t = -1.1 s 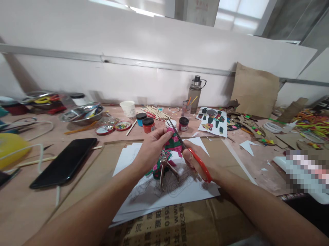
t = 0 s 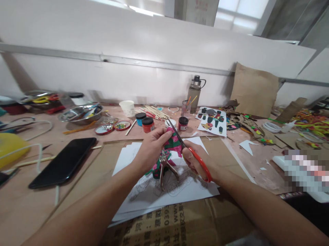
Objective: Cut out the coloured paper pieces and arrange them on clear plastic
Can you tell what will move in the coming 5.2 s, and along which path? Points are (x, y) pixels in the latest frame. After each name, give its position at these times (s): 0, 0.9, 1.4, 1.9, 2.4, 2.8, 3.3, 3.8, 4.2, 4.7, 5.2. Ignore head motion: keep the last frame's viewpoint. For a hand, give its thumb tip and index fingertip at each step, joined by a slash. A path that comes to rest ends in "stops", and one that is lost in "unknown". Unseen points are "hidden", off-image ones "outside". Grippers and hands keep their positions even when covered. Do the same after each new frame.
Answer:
pink and green paper cutout: (173, 141) (172, 141) (171, 142) (171, 142) (171, 142) (170, 143) (167, 143) stops
right hand: (179, 151)/(184, 158) (179, 150)/(181, 156) (178, 153)/(178, 154) (180, 151)/(174, 149) (180, 151)/(182, 155) (180, 151)/(182, 155) (180, 149)/(184, 156) (180, 149)/(184, 155) (181, 150)/(182, 154) (181, 151)/(182, 154) (182, 150)/(184, 156)

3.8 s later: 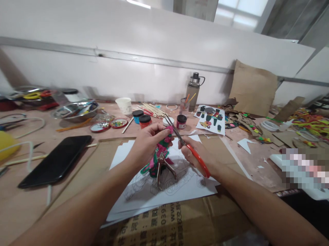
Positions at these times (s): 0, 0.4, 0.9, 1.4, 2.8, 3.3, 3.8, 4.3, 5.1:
red and yellow handled scissors: (187, 146) (187, 146) (187, 146) (187, 147) (190, 141) (189, 141) (196, 141) stops
pink and green paper cutout: (164, 141) (164, 142) (164, 142) (164, 143) (159, 140) (155, 140) (149, 157) hidden hidden
left hand: (175, 131)/(166, 135) (174, 131)/(166, 134) (173, 133)/(166, 136) (175, 134)/(167, 137) (171, 130)/(165, 133) (163, 135)/(156, 136) (150, 155)/(143, 154) (152, 158)/(146, 158) (151, 152)/(147, 153)
right hand: (178, 147)/(182, 153) (179, 148)/(180, 152) (178, 149)/(180, 152) (180, 148)/(182, 154) (181, 142)/(181, 147) (187, 145)/(187, 139) (179, 150)/(178, 146) (175, 153)/(178, 150) (182, 154)/(183, 159)

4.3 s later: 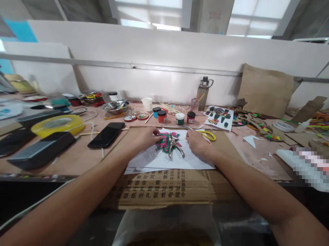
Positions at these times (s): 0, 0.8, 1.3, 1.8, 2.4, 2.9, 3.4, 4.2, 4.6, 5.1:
red and yellow handled scissors: (203, 133) (203, 133) (203, 133) (203, 133) (203, 133) (194, 134) (197, 136) (201, 124) (203, 124) (198, 128)
white paper with pink and green figure: hidden hidden hidden hidden hidden hidden (164, 123) (176, 109) (182, 113) (181, 116)
metal hole punch pliers: (174, 145) (174, 145) (171, 144) (168, 137) (166, 145) stops
left hand: (164, 139)/(160, 138) (164, 137)/(161, 138) (165, 138)/(161, 138) (158, 131)/(158, 137) (154, 128)/(154, 133) (156, 127)/(154, 131) (164, 125)/(161, 124) (172, 108)/(168, 109) (180, 111)/(175, 113) (187, 116)/(183, 116)
right hand: (183, 140)/(185, 138) (187, 138)/(188, 143) (179, 150)/(183, 151) (178, 139)/(179, 140) (175, 146)/(176, 146) (186, 132)/(188, 133) (199, 137)/(198, 137) (196, 127)/(193, 118) (192, 118)/(192, 114) (187, 123)/(190, 118)

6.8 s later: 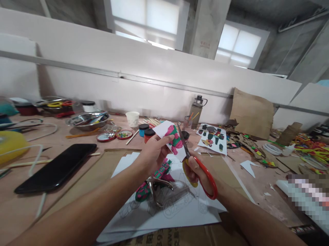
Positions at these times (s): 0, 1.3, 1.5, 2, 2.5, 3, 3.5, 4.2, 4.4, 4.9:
white paper with pink and green figure: (170, 135) (170, 135) (170, 135) (171, 136) (171, 136) (172, 137) (174, 140) (175, 142) stops
right hand: (189, 159)/(183, 164) (187, 158)/(186, 166) (186, 158)/(187, 167) (187, 158)/(187, 165) (185, 158)/(189, 168) stops

